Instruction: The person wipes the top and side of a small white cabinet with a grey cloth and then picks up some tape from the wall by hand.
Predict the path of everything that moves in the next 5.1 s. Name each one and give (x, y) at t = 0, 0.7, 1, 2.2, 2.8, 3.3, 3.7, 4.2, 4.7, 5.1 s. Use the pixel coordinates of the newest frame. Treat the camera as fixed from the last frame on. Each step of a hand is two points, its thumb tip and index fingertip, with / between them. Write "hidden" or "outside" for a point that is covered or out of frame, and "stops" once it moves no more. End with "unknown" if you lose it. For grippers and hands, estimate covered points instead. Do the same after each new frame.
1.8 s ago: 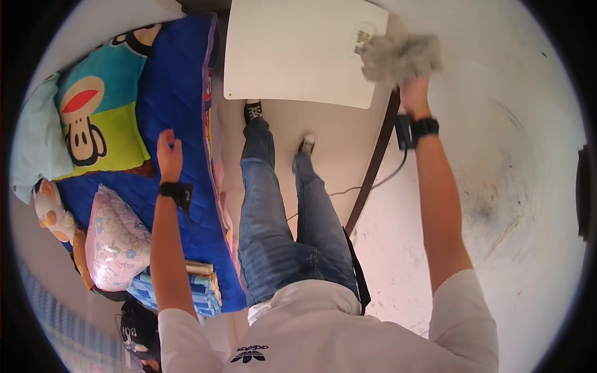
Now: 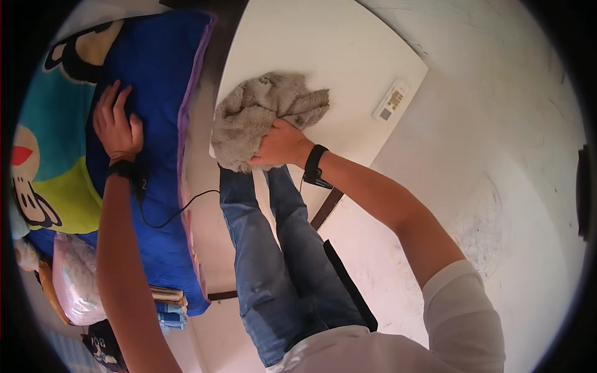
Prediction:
grey cloth: (263, 112) (315, 116) (325, 140) (371, 51) (345, 94) (341, 93) (334, 84) (344, 64) (348, 65) (347, 70)
right hand: (252, 152)/(253, 133) (286, 132)/(297, 118) (298, 166)/(302, 140) (353, 40)/(364, 55) (330, 85)/(334, 100) (323, 83)/(329, 93) (312, 84)/(323, 99) (331, 64)/(335, 67) (335, 68)/(342, 69) (334, 63)/(343, 62)

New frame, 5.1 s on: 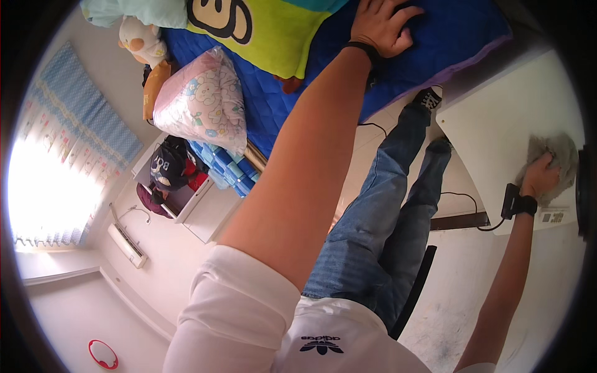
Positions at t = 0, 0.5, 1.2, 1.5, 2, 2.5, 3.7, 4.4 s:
grey cloth: (550, 165) (546, 154) (551, 112) (491, 125) (525, 83) (500, 91) (542, 76) (531, 86)
left hand: (406, 30)/(417, 8) (397, 20)/(414, 1) (400, 20)/(414, 1) (397, 23)/(411, 4) (401, 22)/(414, 3) (400, 25)/(415, 7) stops
right hand: (549, 151)/(552, 155) (537, 144)/(537, 155) (526, 92)/(534, 108) (461, 129)/(474, 139) (495, 89)/(506, 85) (479, 99)/(476, 84) (518, 67)/(527, 55) (501, 87)/(507, 58)

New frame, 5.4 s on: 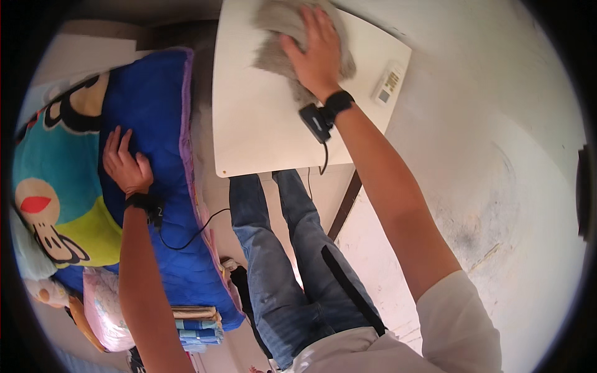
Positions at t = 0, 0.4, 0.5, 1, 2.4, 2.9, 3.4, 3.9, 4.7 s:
grey cloth: (300, 45) (348, 111) (346, 113) (344, 109) (341, 106) (346, 94) (373, 107) (373, 74) (350, 51)
white remote control: (389, 84) (389, 84) (389, 84) (389, 84) (255, 62) (242, 66) (254, 65) (261, 65) (259, 68)
left hand: (135, 150)/(128, 128) (134, 150)/(128, 129) (135, 151)/(128, 130) (132, 148)/(125, 128) (269, 84)/(247, 68) (265, 83)/(234, 76) (276, 80)/(244, 73) stops
right hand: (283, 42)/(304, 14) (332, 119)/(358, 102) (330, 125)/(355, 107) (322, 127)/(342, 107) (324, 136)/(332, 108) (339, 111)/(348, 84) (356, 119)/(380, 101) (363, 91)/(367, 64) (333, 60)/(341, 29)

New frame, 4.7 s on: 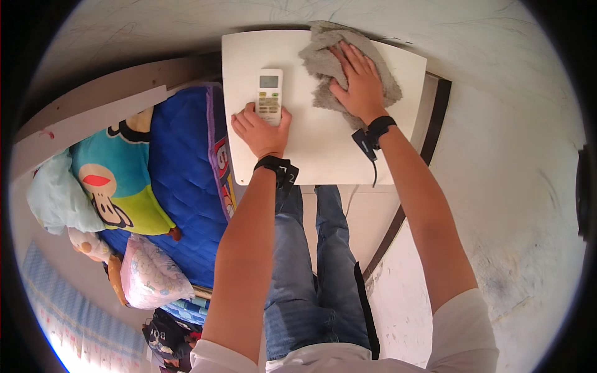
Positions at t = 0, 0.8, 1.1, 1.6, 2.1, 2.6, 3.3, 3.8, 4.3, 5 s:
grey cloth: (347, 72) (382, 79) (372, 122) (367, 125) (363, 126) stops
right hand: (333, 84)/(333, 52) (362, 75)/(382, 57) (352, 141)/(370, 117) (348, 149)/(358, 129) (343, 151)/(349, 130) (342, 151)/(348, 131) (344, 151)/(349, 129) (345, 149)/(347, 124) unknown

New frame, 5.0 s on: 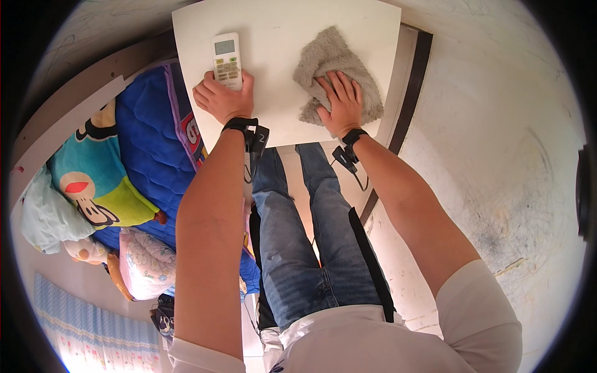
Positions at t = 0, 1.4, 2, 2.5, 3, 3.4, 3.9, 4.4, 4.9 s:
grey cloth: (335, 78) (310, 44) (291, 83) (283, 95) (302, 68) (332, 24) (354, 103) (366, 59) (353, 89)
white remote control: (227, 62) (225, 57) (219, 61) (212, 66) (217, 62) (213, 64) (218, 64) (208, 61) (229, 65)
left hand: (242, 71)/(212, 73) (249, 67)/(210, 69) (240, 68)/(207, 71) (232, 72)/(205, 76) (234, 71)/(204, 75) (240, 65)/(207, 70) (237, 71)/(203, 75) (217, 67)/(185, 70) (349, 49)/(356, 25)
right hand: (320, 105)/(317, 79) (289, 66)/(284, 37) (275, 113)/(260, 93) (271, 125)/(262, 103) (297, 101)/(280, 80) (338, 37)/(328, 12) (341, 116)/(352, 101) (348, 85)/(378, 60) (364, 94)/(346, 76)

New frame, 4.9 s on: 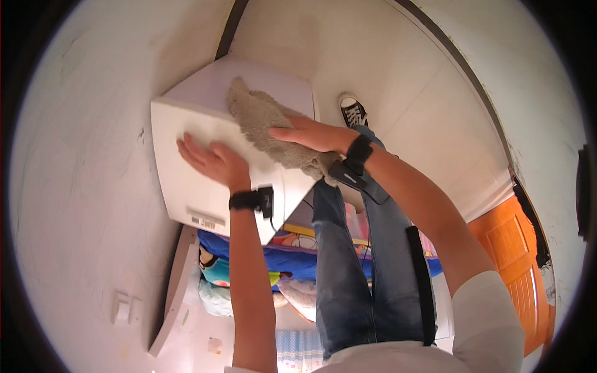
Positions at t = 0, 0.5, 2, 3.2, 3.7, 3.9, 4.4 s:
grey cloth: (273, 129) (296, 92) (309, 131) (209, 79) (244, 82) (219, 72) (284, 95)
left hand: (213, 139)/(188, 129) (218, 142)/(190, 132) (212, 152)/(181, 147) (226, 141)/(196, 135) stops
right hand: (271, 134)/(266, 115) (278, 95)/(271, 82) (316, 130)/(305, 112) (213, 83)/(205, 71) (251, 83)/(242, 76) (246, 85)/(240, 80) (283, 93)/(274, 84)

